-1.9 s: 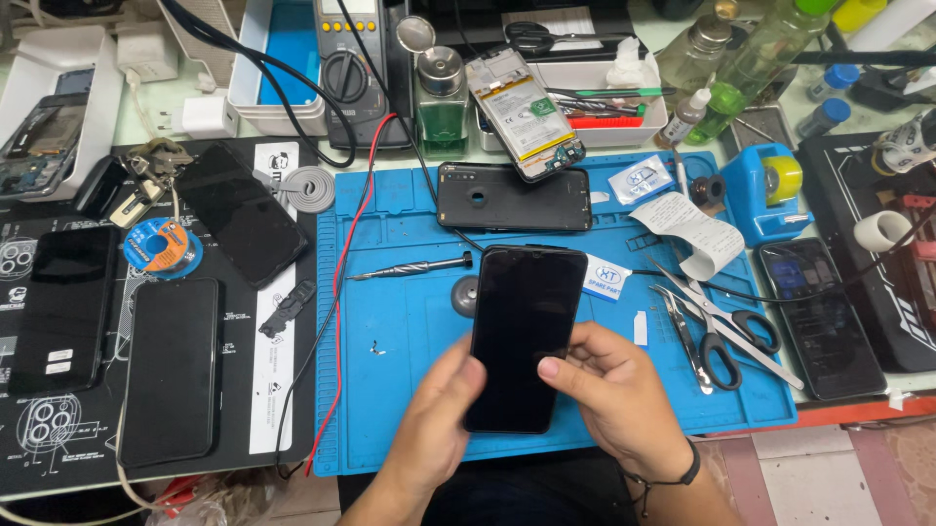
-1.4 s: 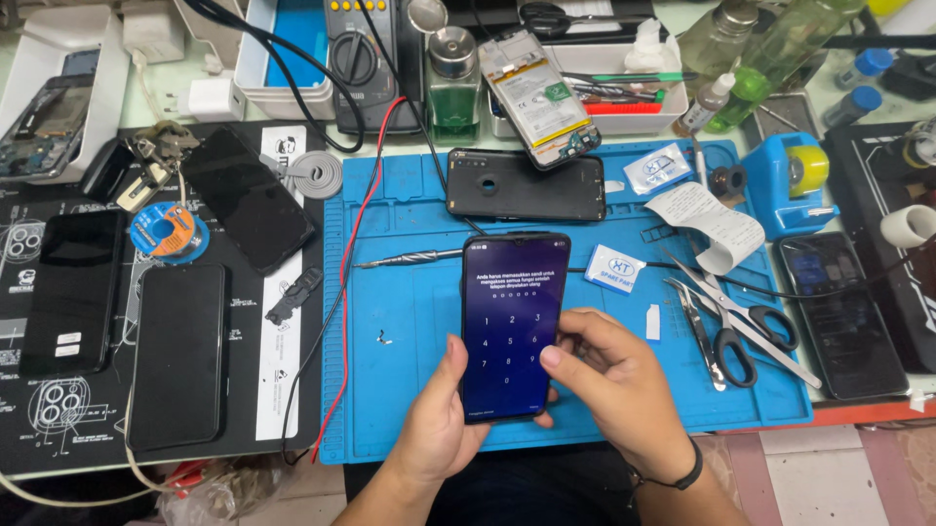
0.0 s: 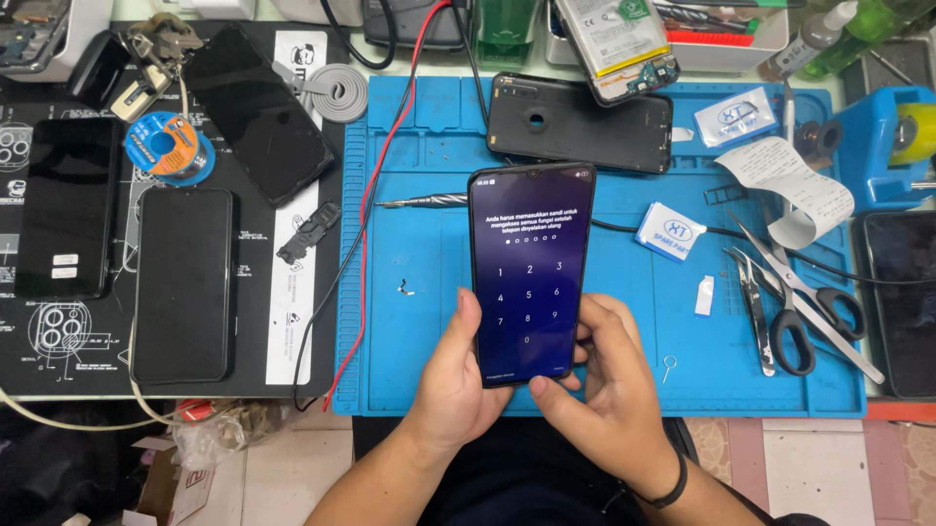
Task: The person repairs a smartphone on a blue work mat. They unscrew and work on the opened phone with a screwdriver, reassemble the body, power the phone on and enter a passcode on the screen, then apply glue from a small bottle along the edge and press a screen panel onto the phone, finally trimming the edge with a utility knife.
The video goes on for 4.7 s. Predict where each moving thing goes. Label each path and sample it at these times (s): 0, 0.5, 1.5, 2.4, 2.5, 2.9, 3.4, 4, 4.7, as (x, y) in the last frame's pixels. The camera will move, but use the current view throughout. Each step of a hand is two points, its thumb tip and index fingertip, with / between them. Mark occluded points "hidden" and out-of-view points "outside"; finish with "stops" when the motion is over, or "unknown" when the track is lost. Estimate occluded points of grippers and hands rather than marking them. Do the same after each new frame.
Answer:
left hand: (459, 287)/(556, 296) (454, 295)/(552, 301) (454, 296)/(553, 292) (453, 303)/(535, 292) (453, 302)/(533, 289) (454, 301)/(529, 281) (454, 306)/(521, 280) (459, 314)/(528, 288) (456, 306)/(533, 285)
right hand: (535, 382)/(556, 304) (536, 381)/(551, 311) (532, 389)/(560, 308) (502, 360)/(548, 301) (496, 356)/(548, 301) (514, 340)/(547, 310) (502, 334)/(539, 298) (504, 325)/(541, 302) (526, 335)/(542, 312)

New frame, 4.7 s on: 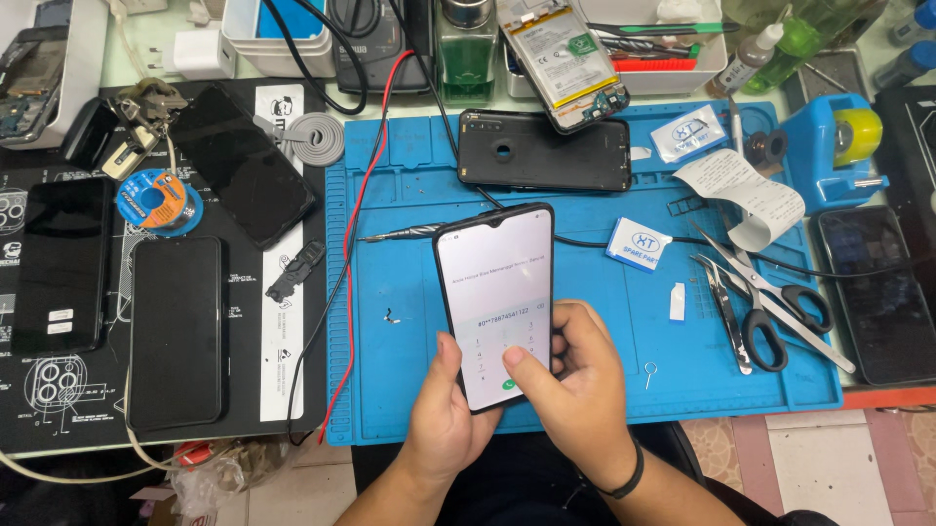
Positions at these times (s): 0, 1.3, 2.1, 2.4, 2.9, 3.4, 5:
black smartphone with working display: (499, 307) (491, 301) (522, 341) (498, 382) (510, 351) (500, 345) (486, 337)
round dark gray disc: hidden hidden (497, 259) (497, 259) (501, 257) (418, 155) (420, 138)
left hand: (440, 332)/(514, 305) (430, 319)/(526, 304) (509, 379)/(515, 360) (479, 413)/(481, 386) (509, 381)/(499, 308) (508, 396)/(491, 323) (407, 339)/(395, 289)
right hand: (510, 354)/(524, 331) (536, 388)/(534, 329) (594, 346)/(556, 325) (603, 287)/(599, 264) (501, 288)/(520, 240) (433, 186)/(442, 144) outside

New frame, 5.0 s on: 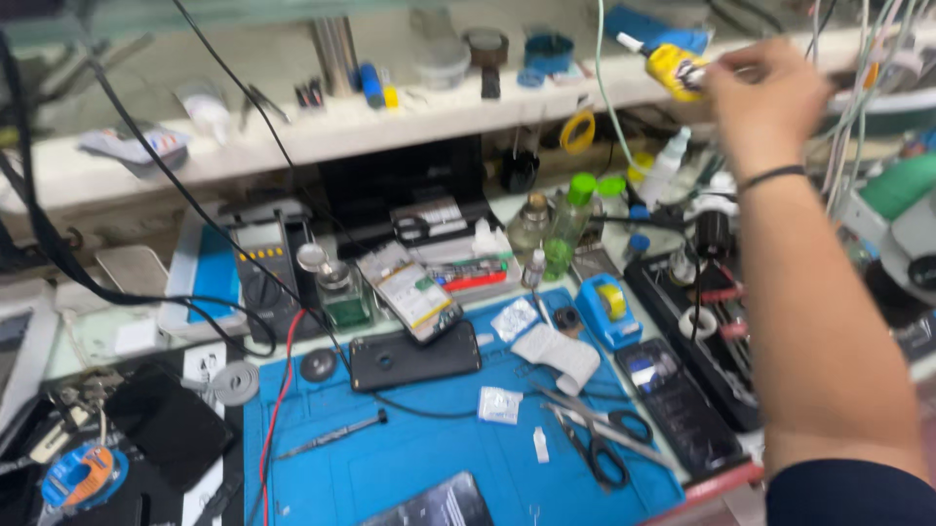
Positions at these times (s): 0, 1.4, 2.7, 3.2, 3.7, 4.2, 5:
black smartphone with working display: (424, 511) (424, 511) outside (418, 511) outside outside outside
yellow glue tube: (677, 70) outside (538, 467) (541, 461) (544, 453) stops
small white glue cap: (629, 42) outside (504, 426) (497, 436) stops
left hand: outside/(326, 485) outside outside/(412, 492) outside/(388, 468) outside/(390, 488) outside/(403, 497) outside/(412, 492)
right hand: (721, 67)/(732, 57) outside/(704, 505) (517, 487)/(541, 437) outside/(497, 446) outside/(362, 492) outside/(357, 515) outside/(401, 495)

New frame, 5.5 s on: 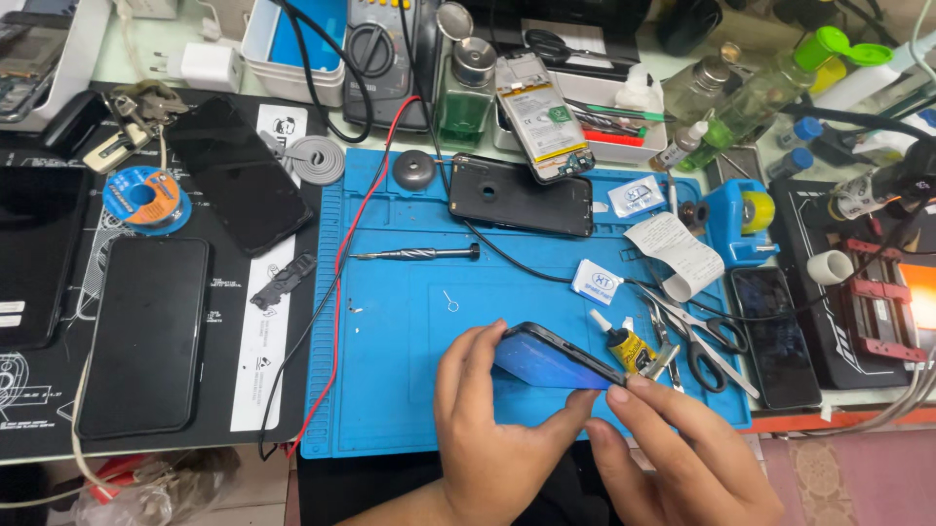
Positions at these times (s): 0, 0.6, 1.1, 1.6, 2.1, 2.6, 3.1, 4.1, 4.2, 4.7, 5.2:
black smartphone with working display: (556, 359) (551, 361) (548, 362) (545, 371) (544, 375) (543, 377) (477, 383) (442, 387) (442, 389) (446, 388) (450, 397)
small white glue cap: (600, 320) (600, 320) (600, 320) (600, 320) (600, 320) (600, 320) (600, 320) hidden hidden hidden (577, 330)
left hand: (580, 388)/(500, 325) (582, 390)/(492, 327) (573, 393)/(489, 326) (577, 400)/(486, 332) (575, 404)/(487, 332) (566, 408)/(486, 328) (497, 446)/(481, 327) (465, 436)/(478, 363) (466, 436)/(479, 365) (470, 434)/(483, 363) (472, 446)/(481, 377)
right hand: (596, 427)/(621, 398) (580, 422)/(620, 396) (568, 440)/(603, 410) (571, 452)/(611, 410) (575, 456)/(608, 421) (575, 450)/(606, 410) (637, 405)/(653, 361) (576, 343)/(573, 329) (578, 346)/(574, 328) (579, 341)/(580, 336) (575, 345)/(582, 331)

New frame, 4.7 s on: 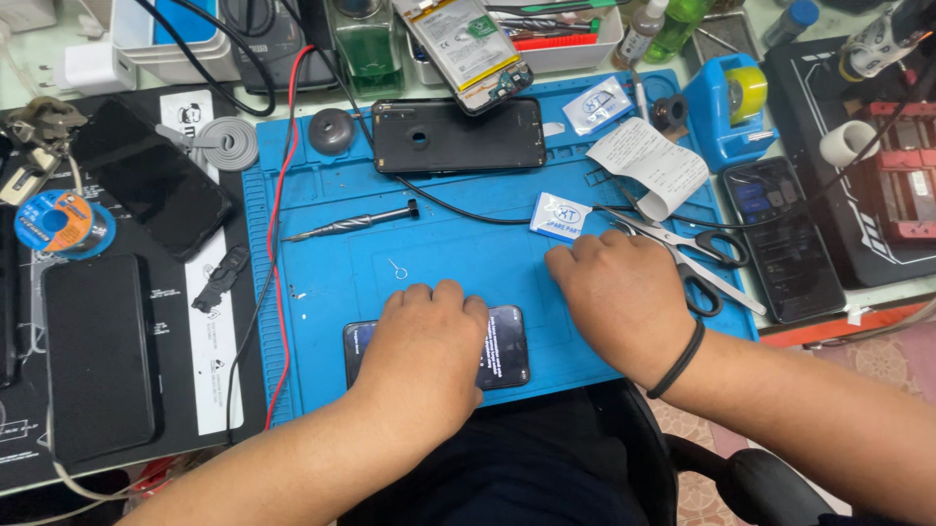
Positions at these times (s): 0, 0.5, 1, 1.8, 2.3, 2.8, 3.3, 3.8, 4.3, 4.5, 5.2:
black smartphone with working display: (436, 354) (442, 363) (435, 364) (436, 365) (436, 364) (437, 368) (429, 348) (407, 309) (399, 350) stops
small white glue cap: hidden (557, 274) (547, 275) (552, 276) (541, 287) (545, 274) (483, 265) (461, 233) (494, 231) (500, 237) (512, 272)
left hand: (468, 395)/(471, 322) (471, 407)/(470, 337) (470, 411)/(473, 329) (470, 410)/(474, 326) (467, 412)/(470, 328) (461, 424)/(467, 334) (458, 383)/(464, 297) (410, 353)/(406, 264) (424, 397)/(434, 301) (433, 401)/(440, 299) (440, 400)/(443, 296)
right hand: (573, 282)/(573, 276) (566, 287)/(570, 272) (557, 286)/(561, 272) (553, 289)/(563, 281) (546, 306)/(552, 284) (550, 289)/(553, 276) (498, 298)/(490, 279) (468, 268)/(471, 248) (496, 257)/(503, 232) (501, 261)/(513, 235) (499, 296)/(518, 267)

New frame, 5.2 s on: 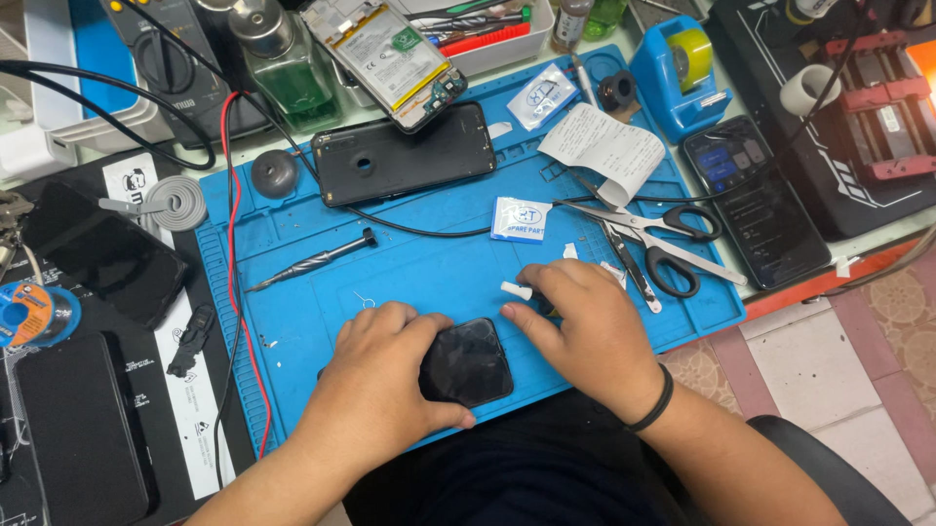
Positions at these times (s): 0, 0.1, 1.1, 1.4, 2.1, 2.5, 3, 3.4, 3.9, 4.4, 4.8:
yellow glue tube: (544, 302) (543, 303) (547, 339) (559, 384) (609, 452) (650, 367) (614, 378) (540, 375) (486, 421) (479, 441) (477, 448)
small white glue cap: (516, 289) (517, 290) (503, 326) (506, 378) (519, 453) (426, 329) (429, 216) (402, 210) stops
left hand: (467, 426)/(452, 321) (465, 410)/(448, 321) (484, 361)/(472, 309) (494, 388)/(472, 389) (504, 466)/(480, 463) (420, 344)/(407, 323) (459, 251)/(441, 212) (545, 414)/(527, 334) (495, 438)/(495, 360) (496, 452)/(491, 376) (502, 469)/(504, 400)
right hand: (507, 312)/(522, 280) (509, 313)/(523, 282) (519, 352)/(514, 313) (524, 406)/(525, 359) (597, 471)/(575, 431) (657, 374)/(638, 346) (619, 375)/(608, 335) (555, 374)/(559, 335) (539, 377)/(525, 357) (539, 397)/(524, 384) (531, 431)/(519, 398)

